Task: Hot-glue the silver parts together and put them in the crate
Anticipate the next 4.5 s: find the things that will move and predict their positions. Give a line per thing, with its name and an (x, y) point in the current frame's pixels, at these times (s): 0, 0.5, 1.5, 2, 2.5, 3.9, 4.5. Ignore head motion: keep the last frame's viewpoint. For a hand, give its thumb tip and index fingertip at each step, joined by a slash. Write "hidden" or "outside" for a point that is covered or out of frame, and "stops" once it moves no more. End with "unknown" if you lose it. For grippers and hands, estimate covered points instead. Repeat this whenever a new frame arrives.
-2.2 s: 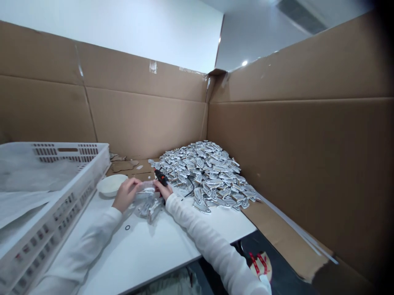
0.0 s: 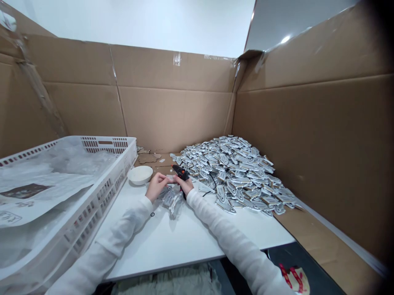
black hot glue gun: (182, 173) (181, 171) (177, 173) (177, 173) (176, 176) stops
silver pointed part: (165, 190) (165, 187) (168, 182) (166, 179) (159, 171) stops
left hand: (169, 177)/(166, 178) (163, 184)/(160, 187) (169, 177)/(169, 181) (170, 180)/(169, 182) (164, 172)/(159, 174) (159, 170)/(160, 171) (158, 170)/(159, 171)
right hand: (174, 175)/(174, 177) (174, 175)/(174, 176) (171, 176)/(174, 178) (171, 177)/(173, 178) (171, 176)/(172, 183) stops

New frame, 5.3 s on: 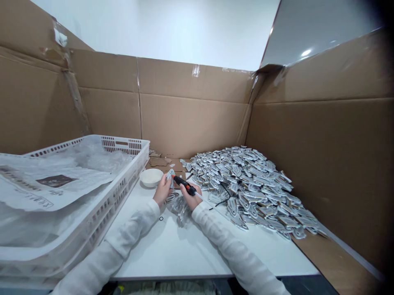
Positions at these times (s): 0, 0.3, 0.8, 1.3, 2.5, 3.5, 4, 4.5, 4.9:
black hot glue gun: (185, 184) (185, 184) (185, 183) (185, 183) (187, 184) (187, 183) (186, 184) (189, 178) (200, 169)
silver pointed part: (171, 177) (171, 177) (171, 177) (171, 177) (171, 180) (172, 181) (172, 182) (173, 179) (183, 170)
right hand: (181, 185)/(183, 192) (182, 184)/(181, 189) (182, 184)/(182, 190) (182, 183)/(183, 190) (184, 184)/(185, 192) (185, 184)/(187, 192) (184, 184)/(186, 191) (182, 183)/(181, 186) (192, 173)/(192, 175)

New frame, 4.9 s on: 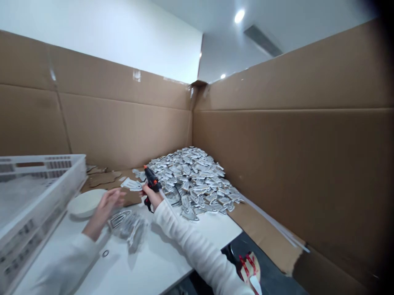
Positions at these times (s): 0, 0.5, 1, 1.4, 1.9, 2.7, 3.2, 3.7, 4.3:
black hot glue gun: (152, 179) (175, 163) (193, 150) (135, 198) (137, 200) (143, 193) (147, 190) (145, 192) (140, 194)
silver pointed part: (120, 220) (120, 220) (120, 220) (120, 220) (120, 220) (120, 220) (130, 216) (130, 209) (129, 210)
small white bowl: (87, 204) (91, 202) (95, 200) (96, 201) (95, 202) (90, 204) stops

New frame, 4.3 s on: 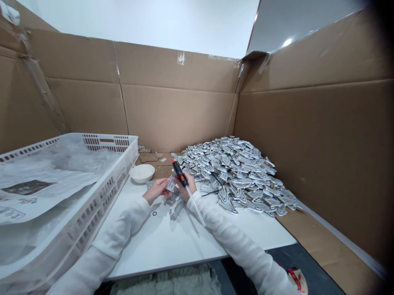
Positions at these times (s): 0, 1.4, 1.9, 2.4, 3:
silver pointed part: (171, 184) (163, 173) (157, 171) (159, 176) (161, 177)
left hand: (173, 179)/(174, 185) (166, 174)/(166, 178) (159, 170)/(159, 175) (161, 171)/(159, 175) (164, 173)/(165, 176)

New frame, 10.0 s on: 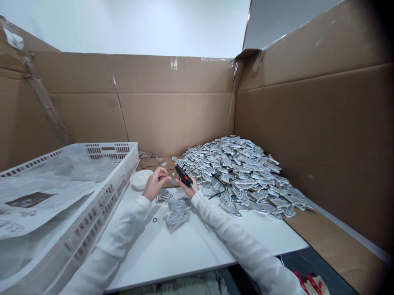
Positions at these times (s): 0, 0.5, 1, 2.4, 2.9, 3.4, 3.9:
silver pointed part: (164, 195) (166, 195) hidden (172, 179) (172, 178) (170, 178) (161, 178)
left hand: (171, 178)/(168, 175) (161, 195)/(167, 192) unknown

